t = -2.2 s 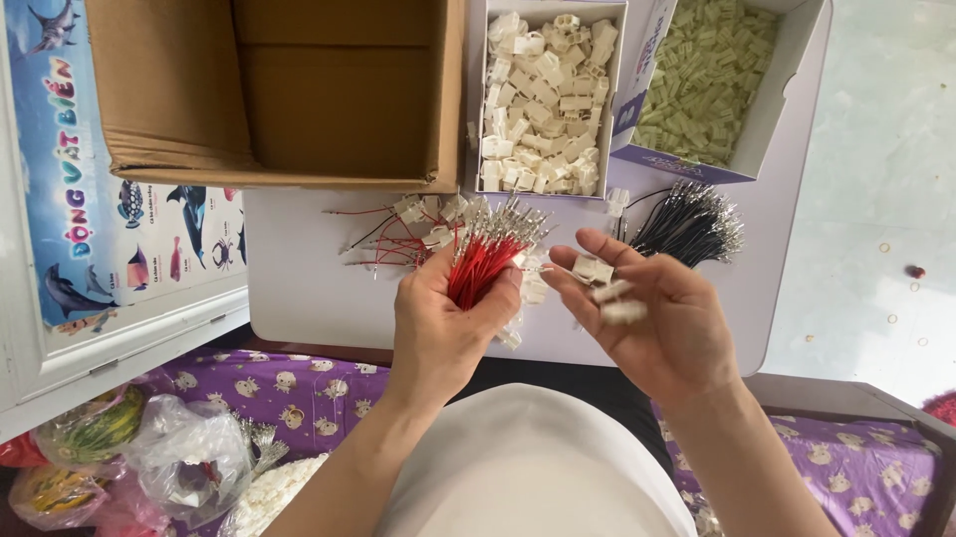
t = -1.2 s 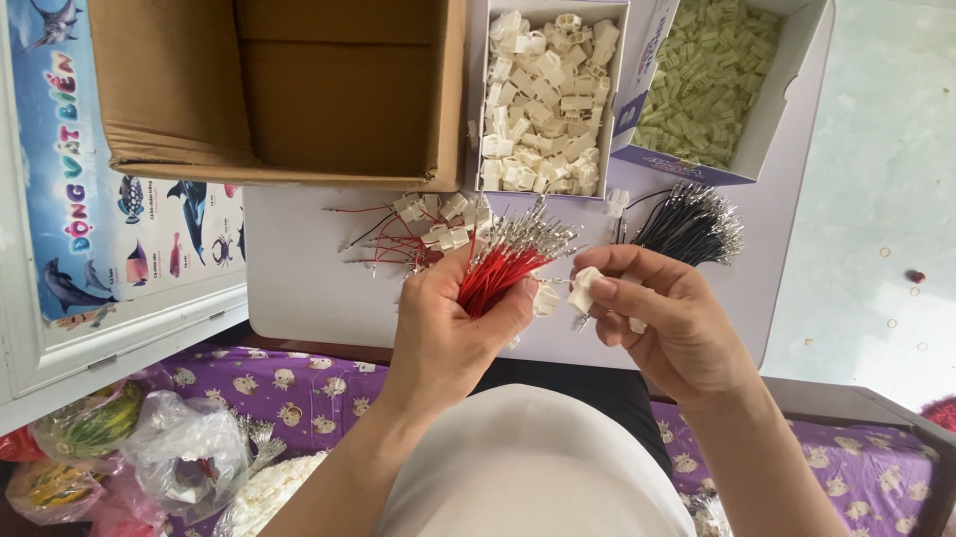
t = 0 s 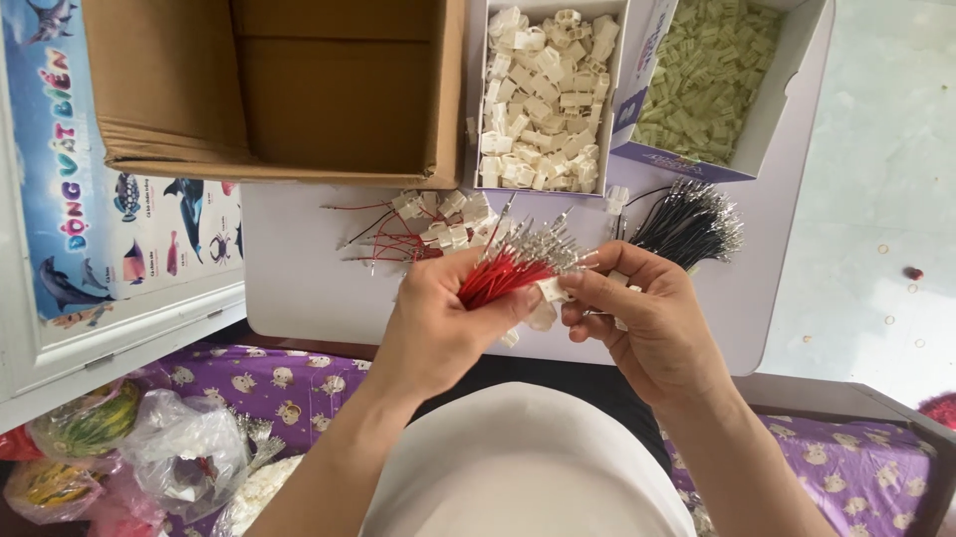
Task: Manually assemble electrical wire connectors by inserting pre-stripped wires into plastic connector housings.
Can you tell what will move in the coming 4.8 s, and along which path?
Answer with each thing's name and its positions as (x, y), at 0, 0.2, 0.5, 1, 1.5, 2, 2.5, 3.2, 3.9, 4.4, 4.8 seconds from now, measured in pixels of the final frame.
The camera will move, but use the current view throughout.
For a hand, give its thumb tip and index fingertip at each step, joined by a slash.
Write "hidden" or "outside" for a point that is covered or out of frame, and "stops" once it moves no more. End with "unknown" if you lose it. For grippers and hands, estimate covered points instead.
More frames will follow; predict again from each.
white connector housing: hidden hidden hidden hidden (616, 290) (614, 270) (604, 270) (590, 276) (566, 270) (558, 277) (563, 269)
white connector housing: hidden hidden hidden hidden hidden hidden (632, 284) (623, 303) (594, 306) hidden hidden
left hand: (530, 291)/(530, 284) (528, 276)/(535, 284) (539, 289)/(543, 284) (531, 278)/(526, 281) (528, 280)/(524, 281) (528, 284)/(512, 277) (528, 286)/(516, 280) (538, 291)/(521, 282) (541, 276)/(524, 269) (533, 278)/(525, 266) (535, 274)/(527, 276)
right hand: (582, 275)/(583, 274) (577, 282)/(574, 280) (585, 265)/(570, 272) (580, 272)/(571, 271) (627, 254)/(611, 235) (621, 288)/(598, 239) (602, 295)/(582, 259) (611, 250)/(591, 284) (592, 251)/(562, 275) (582, 258)/(560, 291) (600, 248)/(580, 285)

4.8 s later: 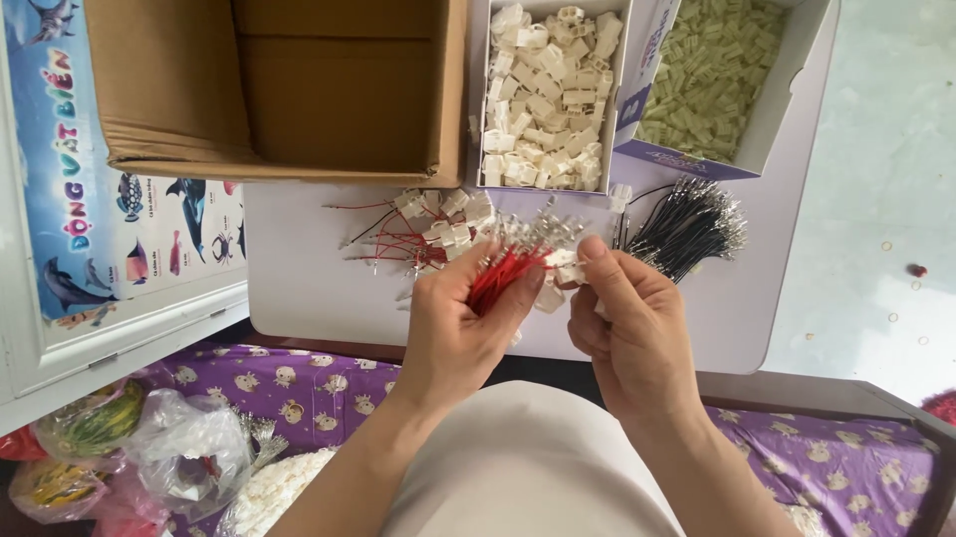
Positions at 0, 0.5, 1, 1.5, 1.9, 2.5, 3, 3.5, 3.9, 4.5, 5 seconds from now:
bundle of red wires: (509, 268) (514, 272) (516, 265) (511, 265) (507, 267) (516, 267) (525, 270) (528, 262) (521, 269) (492, 260) (440, 255)
white connector housing: hidden hidden (627, 275) (626, 278) (598, 270) (588, 275) (573, 281) (576, 276) hidden hidden hidden
bunch of white connectors with red wires: hidden hidden hidden hidden hidden hidden hidden hidden (562, 307) (555, 292) (571, 286)
left hand: (538, 274)/(530, 276) (544, 283)/(538, 279) (541, 279)/(526, 263) (532, 283)/(538, 277) (534, 286)/(519, 288) (533, 287)/(517, 278) (540, 286)/(520, 285) (541, 284)/(526, 282) (537, 297)/(543, 288) (508, 265)/(513, 258) (465, 255)/(494, 252)
right hand: (603, 247)/(582, 285) (585, 260)/(562, 280) (587, 259)/(577, 267) (602, 264)/(575, 269) (618, 276)/(593, 255) (606, 283)/(586, 263) (587, 291)/(570, 271) (592, 283)/(568, 260) (581, 282)/(554, 254) (536, 262)/(535, 254) (564, 259)/(566, 244)

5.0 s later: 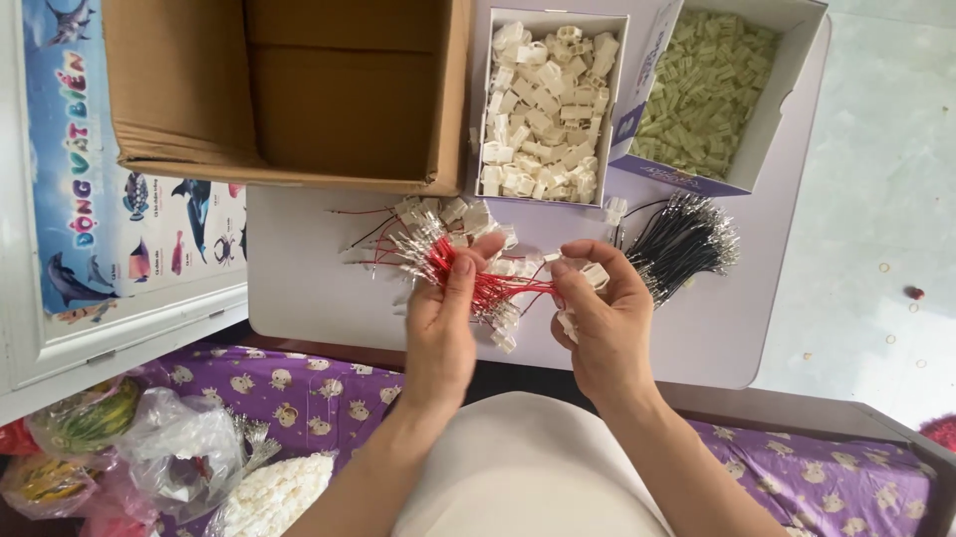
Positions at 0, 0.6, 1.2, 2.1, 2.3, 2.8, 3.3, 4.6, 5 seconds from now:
bundle of red wires: (441, 261) (419, 246) (524, 262) (427, 242) (442, 246) (476, 255) (505, 262) (519, 252) (490, 206)
bunch of white connectors with red wires: (568, 294) (558, 293) (575, 305) (496, 268) (529, 256) stops
white connector housing: (615, 210) (615, 210) (615, 210) (615, 210) (615, 210) (647, 218) (589, 258) (556, 267) (571, 269)
left hand: (466, 262)/(494, 259) (433, 242)/(463, 253) (533, 272)/(531, 257) (457, 245)/(455, 237) (476, 258)/(478, 261) (511, 265)/(512, 264) (530, 266)/(522, 239) (537, 266)/(522, 261) (511, 211)/(505, 215)
right hand: (563, 268)/(565, 253) (555, 267)/(559, 253) (567, 282)/(569, 270) (485, 260)/(508, 208) (581, 253)/(582, 221) (620, 221)/(628, 197) (599, 240)/(585, 243) (570, 260)/(555, 253) (552, 254)/(549, 229)

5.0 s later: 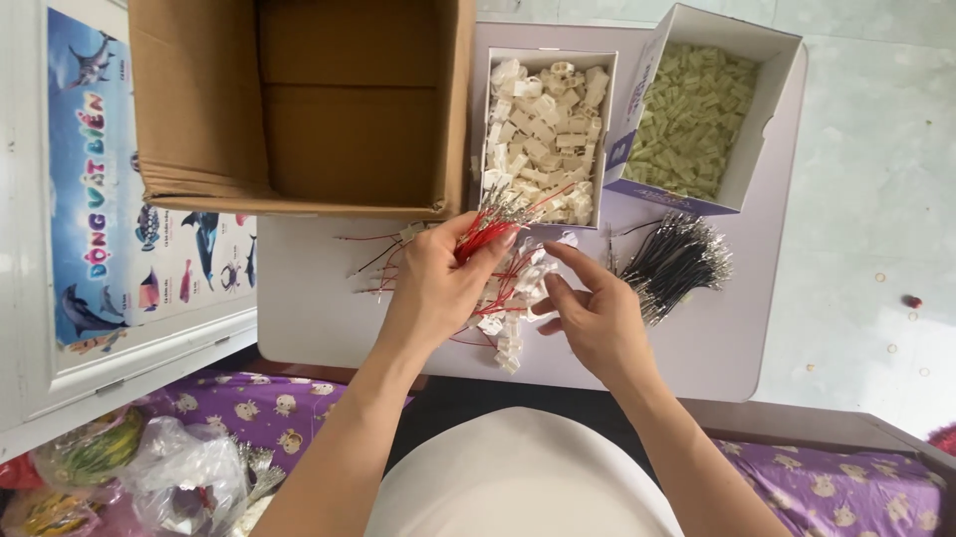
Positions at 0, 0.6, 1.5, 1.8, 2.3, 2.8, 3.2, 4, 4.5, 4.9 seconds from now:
bundle of red wires: (485, 233) (469, 244) (475, 249) (469, 250) (472, 251) (491, 256) (455, 250) (466, 250) (473, 257) (492, 258)
white connector housing: (563, 290) (585, 291) stops
white connector housing: hidden hidden hidden hidden hidden hidden hidden (551, 265) (574, 262) (548, 275)
left hand: (506, 238)/(500, 240) (507, 244)/(501, 270) (516, 251)/(515, 267) (514, 250)/(512, 269) (515, 254)/(513, 273) (530, 254)/(524, 281) (480, 243)/(494, 256) (506, 266)/(507, 273) (507, 262)/(503, 280) (516, 271)/(496, 284)
right hand: (546, 277)/(542, 252) (578, 205)/(590, 201) (601, 236)/(575, 228) (591, 269)/(591, 237) (585, 275)/(607, 216) (566, 281)/(593, 229) (567, 292)/(577, 270) (559, 252)/(539, 255) (585, 247)/(560, 250) (561, 265)/(537, 263)

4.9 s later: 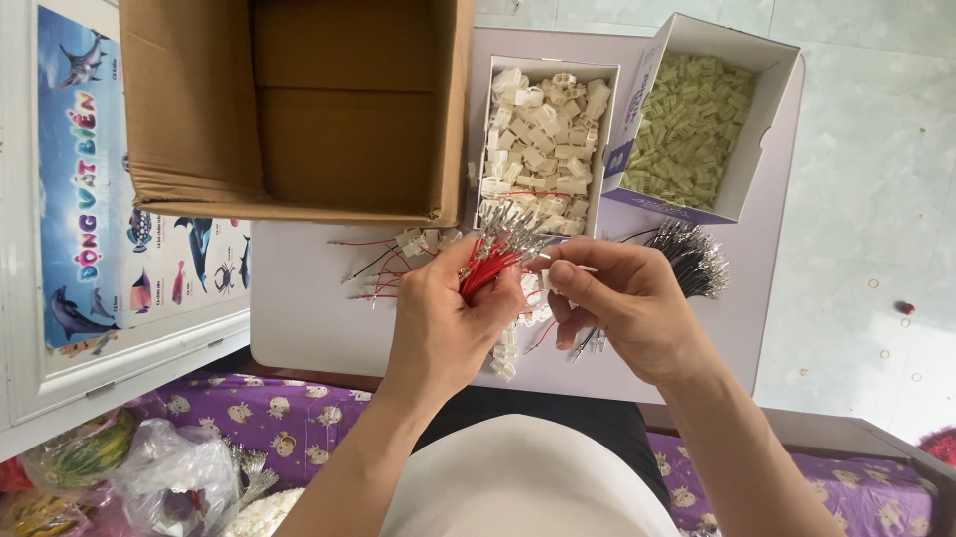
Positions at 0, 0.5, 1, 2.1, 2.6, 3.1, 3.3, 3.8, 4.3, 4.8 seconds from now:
bundle of red wires: (491, 261) (502, 271) (458, 249) (463, 240) (479, 251) (488, 251) (493, 258) (500, 271) (494, 269) (448, 245)
white connector housing: hidden hidden hidden (553, 219) (562, 248) (542, 259) (533, 264) hidden hidden hidden
left hand: (516, 275)/(496, 288) (518, 280)/(510, 281) (478, 249)/(475, 246) (515, 261)/(487, 247) (513, 270)/(484, 259) (513, 260)/(478, 243) (517, 266)/(481, 244) (514, 281)/(482, 257) (509, 269)/(499, 254) (471, 252)/(475, 262)
right hand: (561, 269)/(537, 266) (556, 272)/(536, 283) (569, 166)/(567, 159) (578, 210)/(572, 199) (575, 242)/(568, 228) (561, 248)/(548, 241) (556, 251)/(540, 248) (538, 275)/(525, 281) (562, 279)/(545, 280) (571, 226)/(568, 216)

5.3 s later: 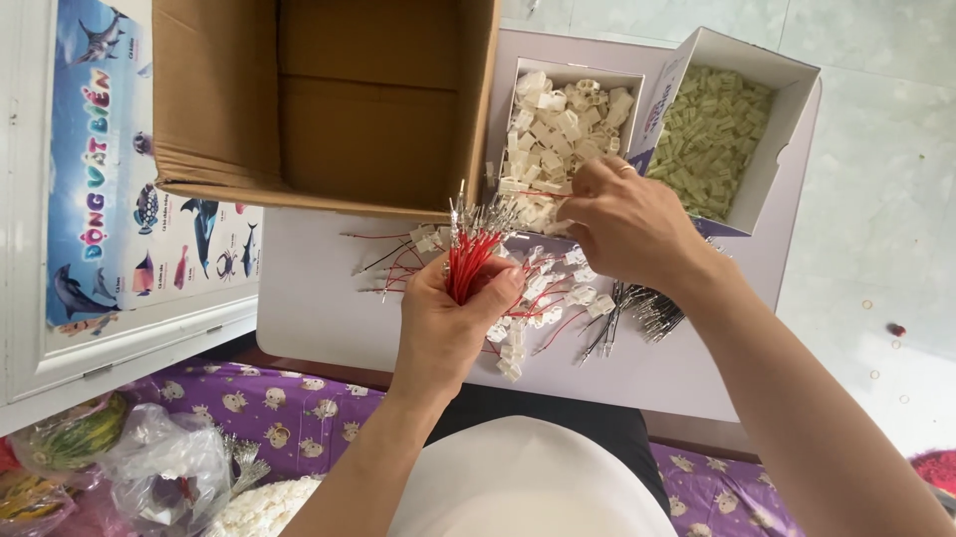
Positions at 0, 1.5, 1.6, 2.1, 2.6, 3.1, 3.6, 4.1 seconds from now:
bundle of red wires: (472, 254) (490, 263) (494, 264) (513, 266) (508, 274) (481, 247) (508, 228) (485, 243)
white connector housing: hidden (593, 260) (596, 259) (578, 273) (565, 287) hidden hidden hidden
white connector housing: hidden hidden hidden hidden hidden hidden (605, 218) (617, 263)
left hand: (515, 272)/(516, 276) (524, 278)/(517, 305) (524, 280)/(517, 306) (540, 284)/(537, 303) (534, 289)/(535, 304) (508, 244)/(524, 246) (540, 245)/(542, 255) (543, 265)/(543, 264)
right hand: (583, 227)/(563, 221) (589, 279)/(592, 239) (591, 278)/(590, 239) (565, 294)/(563, 254) (558, 306)/(555, 272) (567, 310)/(589, 273) (595, 220)/(590, 196) (619, 273)/(611, 245)

